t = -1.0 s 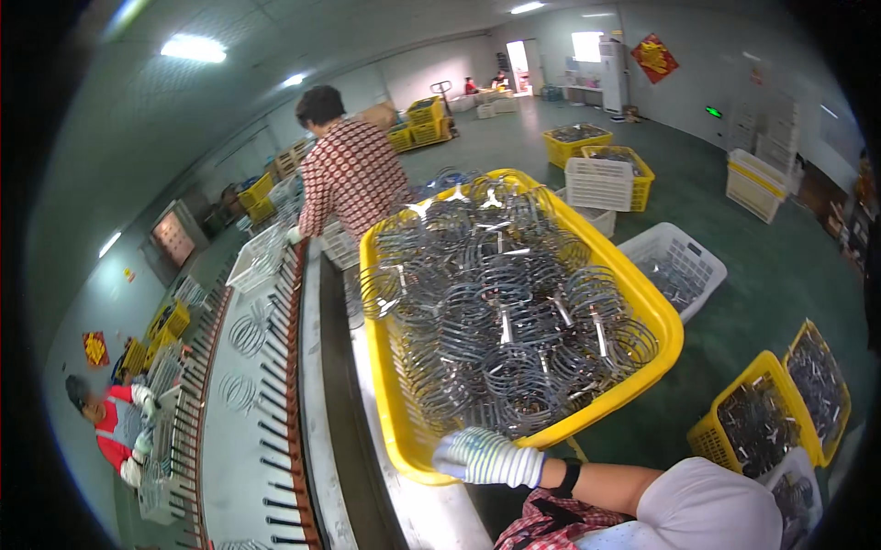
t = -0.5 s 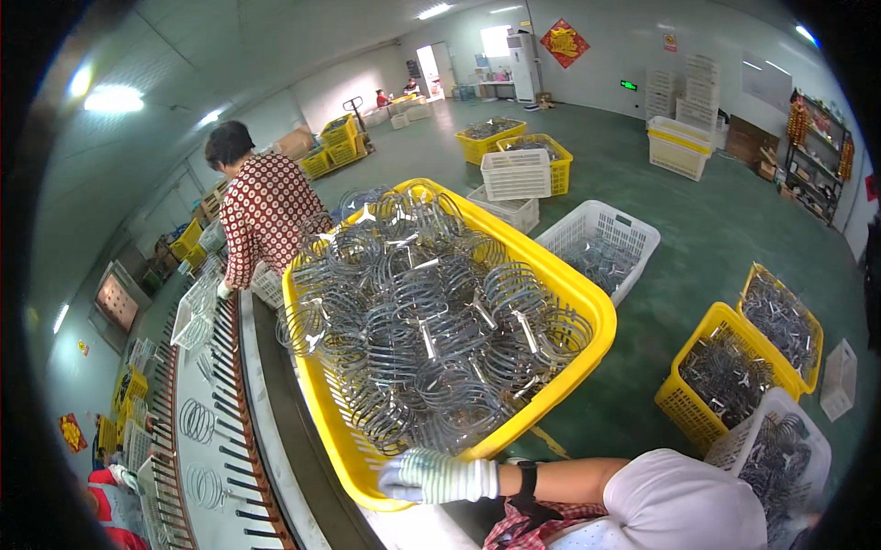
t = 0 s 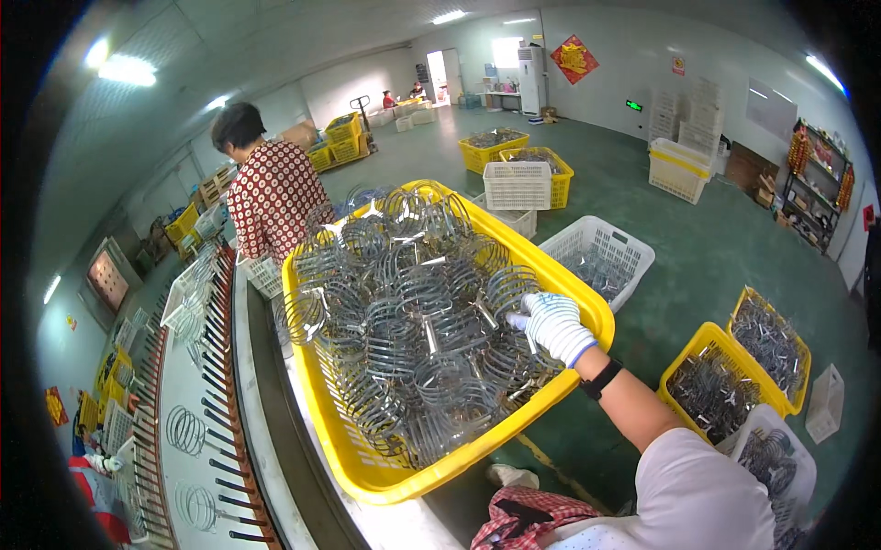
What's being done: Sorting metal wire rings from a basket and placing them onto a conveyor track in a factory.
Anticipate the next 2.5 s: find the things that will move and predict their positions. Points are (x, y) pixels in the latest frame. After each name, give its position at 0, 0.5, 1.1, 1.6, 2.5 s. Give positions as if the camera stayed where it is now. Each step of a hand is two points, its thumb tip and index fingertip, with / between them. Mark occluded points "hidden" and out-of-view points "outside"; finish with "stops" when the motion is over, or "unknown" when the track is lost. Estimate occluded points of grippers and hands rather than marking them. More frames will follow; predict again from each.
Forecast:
coiled metal wire ring holder: (512, 293) (517, 275) (362, 545) outside (246, 548)
left hand: outside outside outside outside (276, 545)/(263, 541)
right hand: (514, 317)/(529, 313) (536, 295)/(536, 288) outside/(407, 542) (470, 402)/(476, 395) (537, 313)/(523, 298)

